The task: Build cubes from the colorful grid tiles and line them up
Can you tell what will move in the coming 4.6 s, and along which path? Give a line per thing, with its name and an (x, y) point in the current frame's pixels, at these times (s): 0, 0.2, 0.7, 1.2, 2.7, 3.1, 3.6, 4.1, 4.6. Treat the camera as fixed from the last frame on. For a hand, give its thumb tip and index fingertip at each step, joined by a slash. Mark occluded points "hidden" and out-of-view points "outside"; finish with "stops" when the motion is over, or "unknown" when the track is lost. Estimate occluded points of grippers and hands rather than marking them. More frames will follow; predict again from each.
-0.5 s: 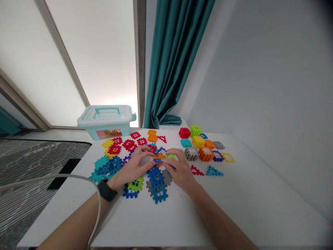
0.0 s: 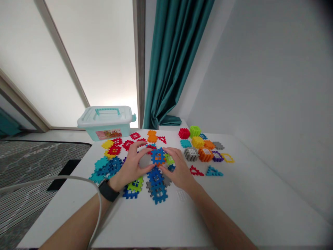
blue window tile: (158, 156) (159, 157) (160, 158) (172, 156) (208, 133) (205, 135) (205, 134) (211, 136) (210, 137)
left hand: (153, 163)/(153, 151) (153, 165)/(154, 152) (154, 166)/(155, 152) (166, 163)/(165, 150) (180, 144)/(179, 146) stops
right hand: (161, 165)/(162, 151) (161, 165)/(161, 151) (161, 166)/(160, 153) (173, 162)/(172, 153) (210, 137)/(210, 135) (206, 138)/(207, 136) (207, 138)/(206, 135) (213, 140)/(212, 138) (214, 141)/(212, 139)

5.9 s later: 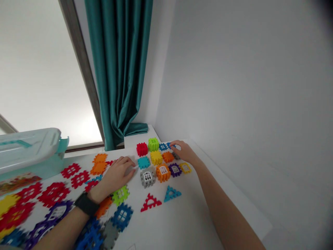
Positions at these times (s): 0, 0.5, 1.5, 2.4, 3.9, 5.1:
red window tile: (92, 185) (92, 188) (92, 192) (92, 198) (95, 201) (96, 198)
left hand: (134, 170)/(135, 169) (124, 168)/(126, 167) (86, 201)/(89, 193) (82, 213)/(79, 204) (87, 214)/(89, 198) (82, 205)/(90, 194)
right hand: (172, 148)/(169, 147) (157, 157)/(153, 158) (103, 202)/(96, 195) (98, 205)/(95, 185) (99, 211)/(95, 191) (102, 207)/(100, 189)

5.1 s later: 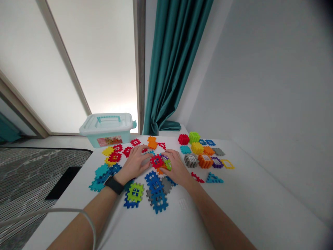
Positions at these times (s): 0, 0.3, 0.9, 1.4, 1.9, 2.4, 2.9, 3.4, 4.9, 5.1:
red window tile: (157, 161) (157, 162) (159, 161) (159, 161) (157, 159) (157, 157) (162, 154) (174, 144) (184, 136) (184, 136)
left hand: (150, 162)/(153, 157) (150, 162)/(154, 159) (154, 168)/(155, 156) (154, 167)/(154, 156) (153, 165)/(154, 154) (154, 164)/(154, 153) (158, 160)/(158, 149) (172, 151)/(171, 142) (184, 140)/(182, 135) (184, 139)/(182, 134)
right hand: (161, 168)/(160, 155) (161, 169)/(158, 156) (161, 168)/(160, 155) (162, 168)/(160, 155) (162, 166)/(161, 152) (164, 163)/(161, 154) (169, 160)/(165, 148) (182, 152)/(178, 144) (203, 131)/(198, 128) (202, 130)/(197, 129)

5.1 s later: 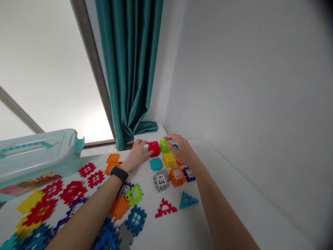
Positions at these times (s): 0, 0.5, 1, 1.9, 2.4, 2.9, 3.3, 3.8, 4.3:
purple tile with white window: hidden hidden hidden (69, 234) (69, 234) (69, 234) outside outside hidden
left hand: (152, 152)/(150, 145) (152, 153)/(151, 146) (151, 153)/(150, 145) (117, 168)/(120, 164) (73, 196)/(79, 192) (37, 218)/(48, 215) (45, 212)/(54, 209) (57, 217)/(66, 203) outside/(69, 231)
right hand: (168, 143)/(163, 140) (168, 143)/(163, 141) (168, 145)/(163, 142) (139, 165)/(134, 161) (112, 191)/(107, 186) (103, 206)/(98, 201) (63, 246)/(54, 233) (89, 227)/(85, 205) (108, 249)/(103, 215)

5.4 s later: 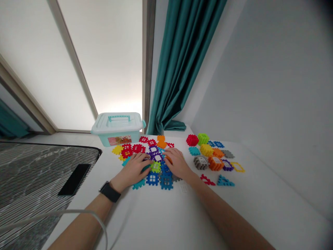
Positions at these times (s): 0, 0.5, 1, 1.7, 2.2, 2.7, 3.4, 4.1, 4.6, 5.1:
solid orange square tile: (162, 144) (162, 144) (159, 149) (157, 166) (159, 168) (158, 166) stops
left hand: (150, 169)/(155, 164) (149, 168)/(153, 164) (147, 163)/(150, 156) (153, 167)/(153, 168) (156, 175)/(156, 161) (155, 173)/(154, 160) stops
right hand: (165, 158)/(161, 155) (161, 148)/(162, 147) (161, 155)/(160, 149) (162, 172)/(159, 168) (165, 166)/(163, 166) (166, 167)/(162, 161) (162, 173)/(160, 166) (162, 172)/(159, 163) (162, 173)/(159, 161) (164, 172)/(161, 159)

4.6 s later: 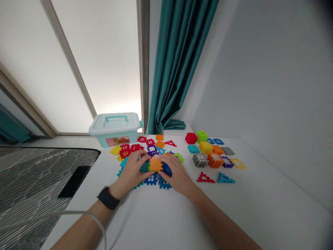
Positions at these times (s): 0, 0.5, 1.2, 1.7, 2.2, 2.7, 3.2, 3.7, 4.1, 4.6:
solid orange square tile: (156, 164) (155, 163) (156, 167) (156, 168) (156, 165) (155, 166) (159, 166) (157, 165) (158, 164) (170, 167)
left hand: (152, 171)/(152, 159) (153, 171)/(151, 158) (152, 170)/(154, 165) (150, 160)/(148, 169) (150, 165)/(151, 166) (150, 167)/(153, 166) (154, 174)/(156, 163) (155, 174)/(154, 159) (156, 173)/(154, 159) (168, 176)/(165, 163)
right hand: (160, 171)/(157, 160) (162, 171)/(158, 157) (164, 168)/(161, 168) (161, 166)/(162, 170) (162, 166)/(162, 163) (162, 167)/(161, 166) (164, 173)/(163, 163) (165, 173)/(158, 164) (162, 171)/(161, 165) (171, 174)/(172, 165)

